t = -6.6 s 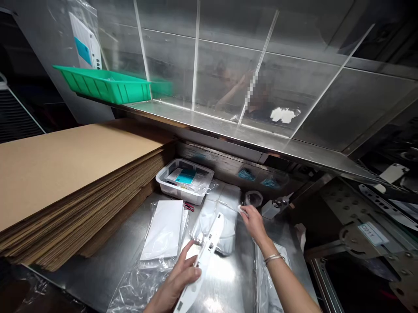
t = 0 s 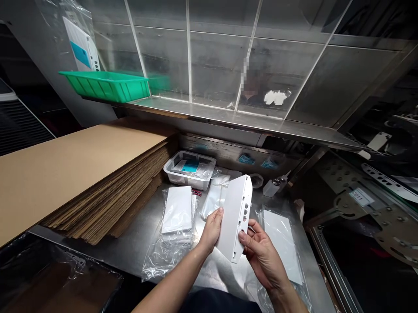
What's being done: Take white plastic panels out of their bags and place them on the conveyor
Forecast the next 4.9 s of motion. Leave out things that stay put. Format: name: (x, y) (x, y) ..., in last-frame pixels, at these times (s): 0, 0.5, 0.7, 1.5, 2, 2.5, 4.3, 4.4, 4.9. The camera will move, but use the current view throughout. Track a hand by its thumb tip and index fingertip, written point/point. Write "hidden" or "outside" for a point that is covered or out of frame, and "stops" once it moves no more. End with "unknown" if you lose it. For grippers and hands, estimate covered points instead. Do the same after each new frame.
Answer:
white plastic panel: (235, 217) (235, 226) (238, 229) (199, 206) (201, 246) (203, 233) (192, 217) (192, 221) (169, 218)
clear plastic bag: hidden hidden hidden hidden (229, 205) (232, 210) (192, 222) (192, 226) (167, 230)
left hand: (225, 208)/(233, 211) (239, 263)/(229, 200) (241, 268)/(235, 208) (182, 192)/(200, 199) (192, 230)/(211, 230) (201, 224)/(215, 220) (209, 244)/(214, 235) unknown
right hand: (241, 232)/(241, 223) (233, 255)/(230, 257) (231, 261)/(229, 262) (239, 236)/(236, 226) (228, 218)/(234, 226) (246, 207)/(241, 212) (210, 234)/(212, 208) (192, 223)/(198, 199) (166, 217)/(174, 202)

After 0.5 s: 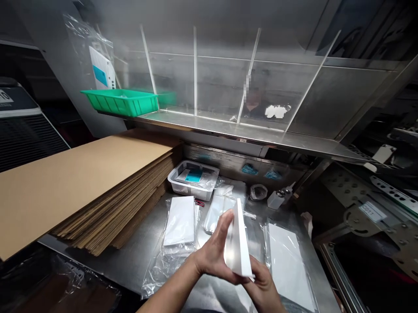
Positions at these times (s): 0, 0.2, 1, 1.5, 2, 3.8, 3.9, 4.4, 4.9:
white plastic panel: (239, 241) (242, 244) (202, 218) (203, 261) (206, 247) (195, 229) (195, 234) (172, 229) (181, 220)
clear plastic bag: hidden hidden hidden (233, 217) (236, 223) (195, 234) (195, 239) (169, 242) (176, 232)
left hand: (243, 281)/(232, 212) (245, 287)/(238, 221) (186, 203)/(204, 210) (195, 243)/(214, 244) (204, 237)/(219, 233) (212, 260)/(217, 249) unknown
right hand: (237, 273)/(234, 275) (235, 278)/(233, 280) (243, 251)/(239, 240) (232, 231)/(238, 240) (249, 220)/(245, 226) (213, 249)/(215, 220) (195, 235)/(201, 211) (169, 228)/(177, 213) (186, 215)/(191, 211)

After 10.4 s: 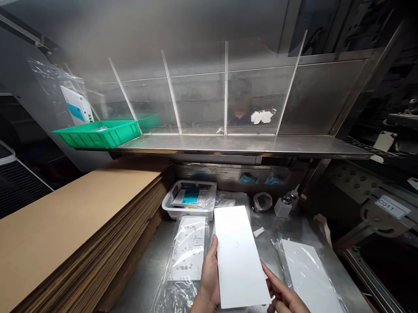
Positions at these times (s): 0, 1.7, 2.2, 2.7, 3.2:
white plastic panel: (239, 256) (257, 253) (244, 272) (236, 257) (229, 244)
left hand: (219, 236)/(244, 241) (255, 275)/(249, 250) (232, 257)/(240, 260) unknown

